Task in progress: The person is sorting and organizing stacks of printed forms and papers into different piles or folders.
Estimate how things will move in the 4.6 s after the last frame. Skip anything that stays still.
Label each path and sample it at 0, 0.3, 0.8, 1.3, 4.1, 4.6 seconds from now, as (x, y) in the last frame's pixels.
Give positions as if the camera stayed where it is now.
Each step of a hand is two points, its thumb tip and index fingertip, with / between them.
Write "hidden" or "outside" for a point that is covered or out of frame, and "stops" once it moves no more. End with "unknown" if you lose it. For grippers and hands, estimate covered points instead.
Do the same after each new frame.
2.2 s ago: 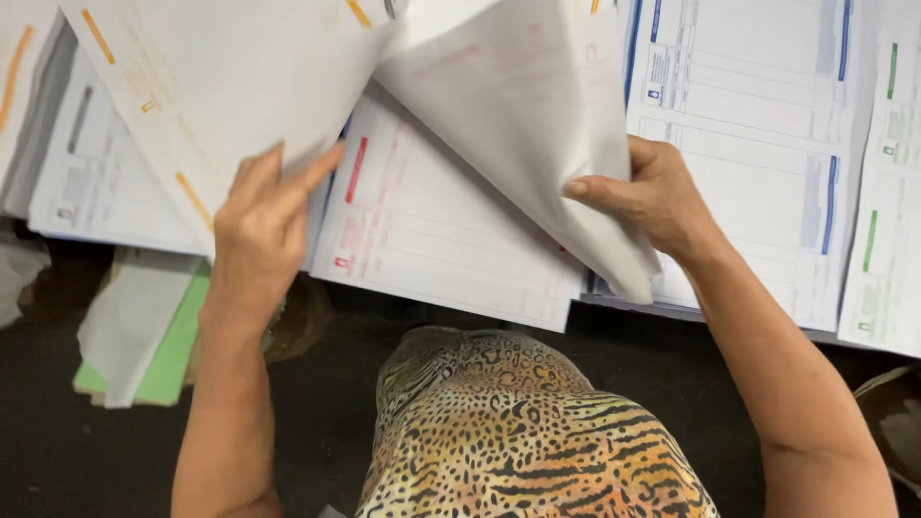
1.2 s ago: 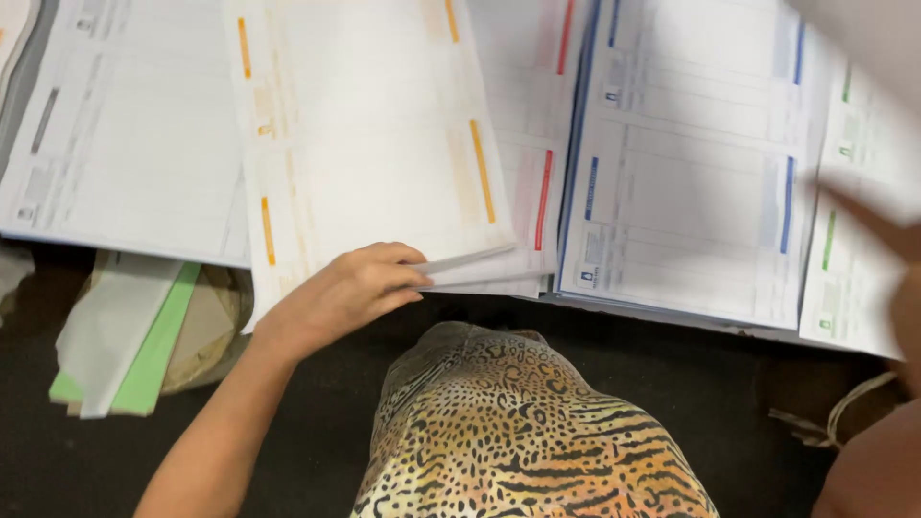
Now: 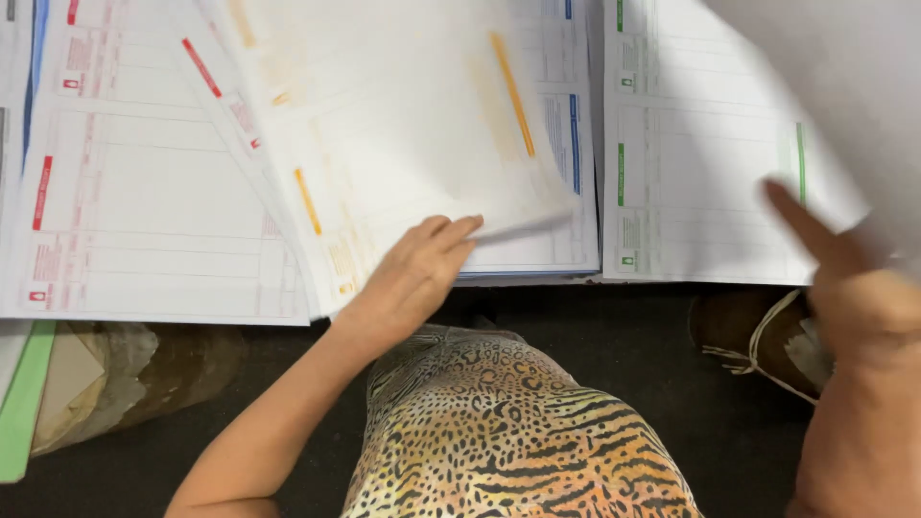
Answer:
bundle of collated multicolor forms: (728, 125) (745, 132) (727, 173) hidden (17, 43) outside
set of forms with orange-marked top sheet: (389, 129) (449, 126) (455, 94) (594, 139) hidden hidden
left hand: (454, 265)/(468, 240) (465, 269)/(470, 260) (443, 200)/(429, 183) (609, 286)/(614, 279) outside outside

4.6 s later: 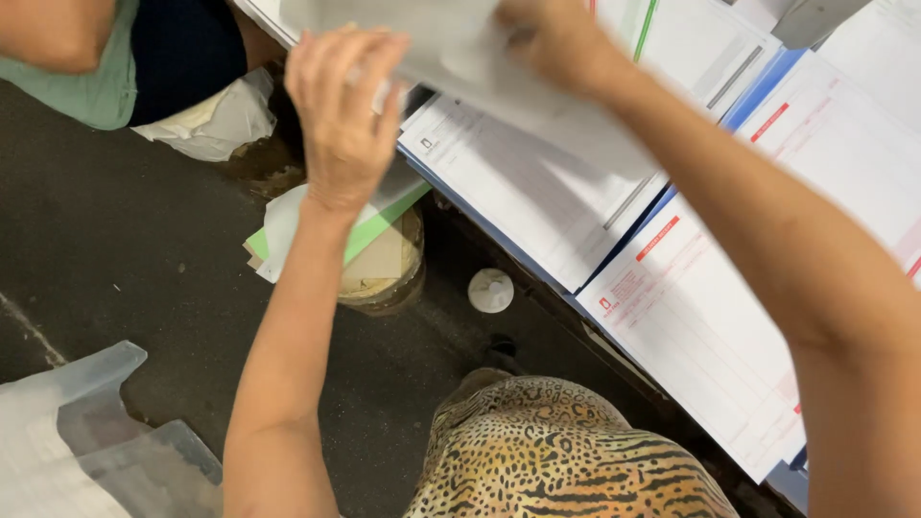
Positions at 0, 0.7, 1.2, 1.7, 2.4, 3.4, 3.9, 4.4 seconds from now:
bundle of collated multicolor forms: (482, 65) (562, 107) (606, 104) (682, 168) (781, 251) (805, 257) (859, 276) hidden
set of forms with orange-marked top sheet: (376, 34) (321, 9) (342, 11) (376, 8) (393, 17) (477, 71) (531, 90) (687, 154)
left hand: (399, 82)/(407, 60) (324, 78)/(330, 61) (330, 81)/(322, 66) (328, 40)/(303, 36) (351, 40)/outside (502, 197)/(491, 188) (497, 138)/(494, 114) (668, 288)/(711, 281)

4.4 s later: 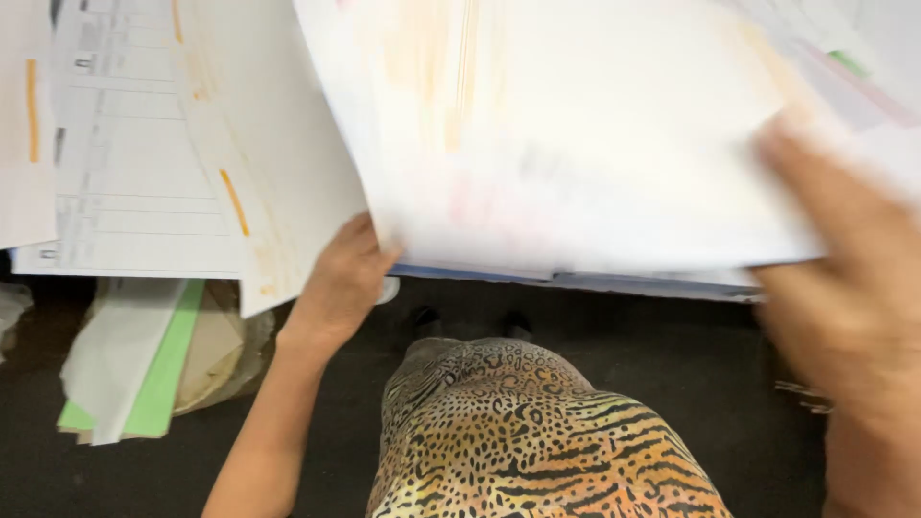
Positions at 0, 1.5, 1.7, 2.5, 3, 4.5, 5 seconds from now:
bundle of collated multicolor forms: hidden hidden outside outside outside (917, 155) outside
set of forms with orange-marked top sheet: (281, 137) (399, 97) (380, 85) (566, 146) (541, 149) (705, 247) hidden
left hand: (381, 249)/(404, 222) (379, 189)/(334, 133) (381, 209)/(401, 177) (613, 294)/(614, 283) (567, 274)/(546, 269) (838, 314)/(837, 305) outside

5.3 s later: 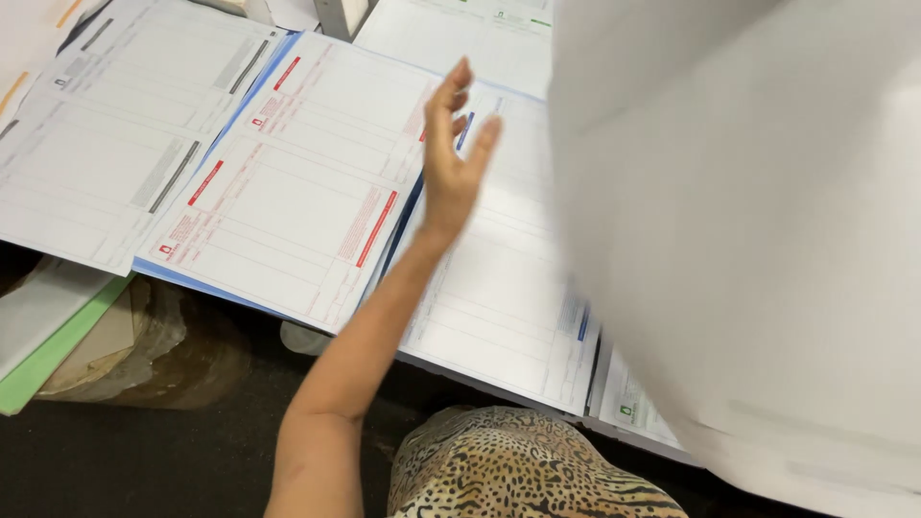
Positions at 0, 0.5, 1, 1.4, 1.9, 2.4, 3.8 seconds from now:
bundle of collated multicolor forms: (635, 219) (596, 272) (653, 162) (687, 173) (661, 171) (645, 227) (864, 343)
left hand: (500, 124)/(469, 74) (496, 191)/(495, 159) (444, 66)/(447, 4) (488, 123)/(444, 41) (482, 136)/(462, 99) (451, 208)/(421, 123) (460, 259)/(455, 232)

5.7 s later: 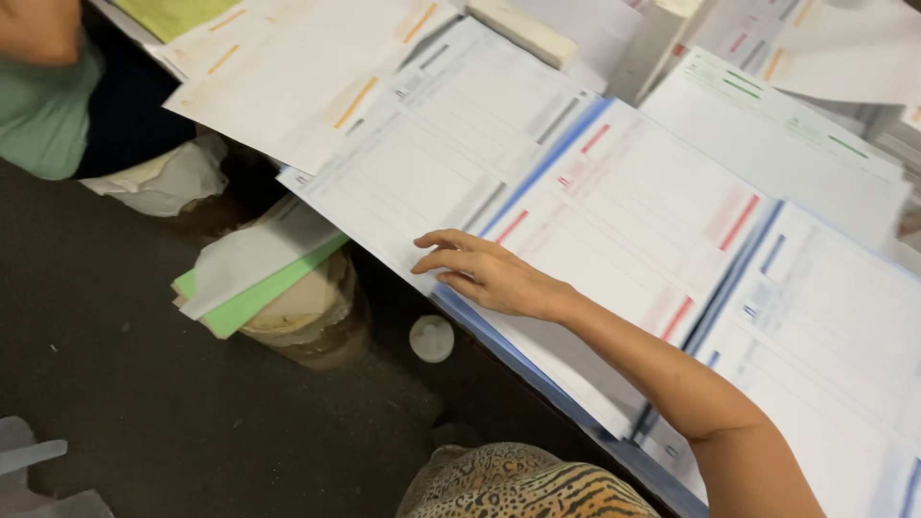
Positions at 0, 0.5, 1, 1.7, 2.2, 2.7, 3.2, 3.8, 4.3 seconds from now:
orange-marked form gathered into a set: (309, 72) (309, 72) (351, 81) (308, 101) (355, 122) (445, 163) (435, 170) (456, 199) (444, 186)
orange-marked form gathered into a set: hidden hidden hidden hidden (197, 25) (226, 22) (253, 28) (303, 64) (288, 35)
right hand: (440, 281)/(418, 271) (345, 177)/(325, 162) (252, 165)/(254, 148) (252, 106)/(269, 117) (265, 215)/(273, 200) (306, 250)/(317, 218) (334, 230)/(353, 235) (417, 192)/(431, 198) (415, 217)/(429, 210)

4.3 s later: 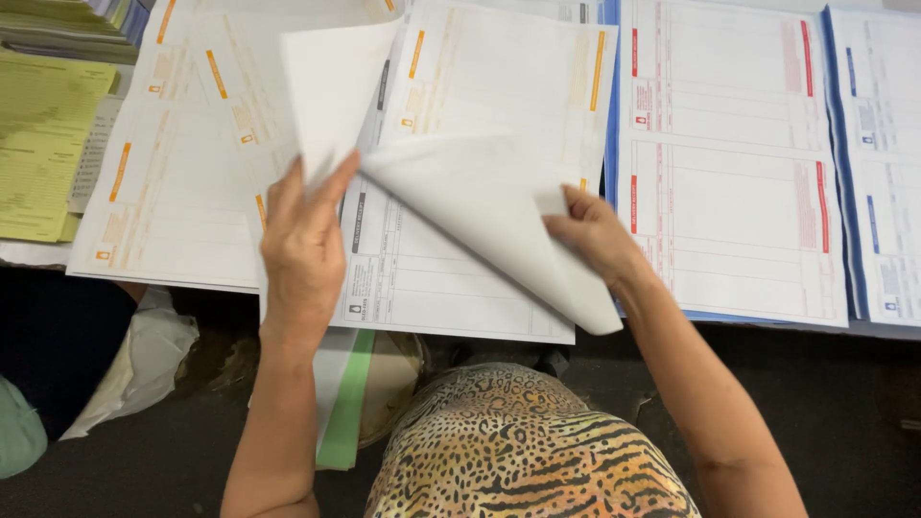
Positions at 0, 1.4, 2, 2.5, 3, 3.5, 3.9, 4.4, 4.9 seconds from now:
orange-marked form gathered into a set: (497, 165) (705, 134) (749, 133) (742, 125) (694, 137) outside outside outside outside
orange-marked form gathered into a set: (309, 122) (368, 130) (391, 153) (374, 130) (448, 115) (589, 141) (658, 151) (664, 161) (716, 154)
left hand: (330, 200)/(352, 159) (433, 238)/(455, 213) (450, 282)/(433, 276) (363, 249)/(326, 226) (474, 213)/(465, 164) (645, 280)/(661, 260) (670, 290)/(662, 287) (656, 284)/(633, 277) (716, 250)/(676, 228)
right hand: (546, 219)/(539, 201) (698, 227)/(724, 228) (699, 313)/(693, 277) (702, 317)/(692, 285) (689, 282)/(692, 282) outside outside/(917, 301) (909, 336)/(901, 326) outside

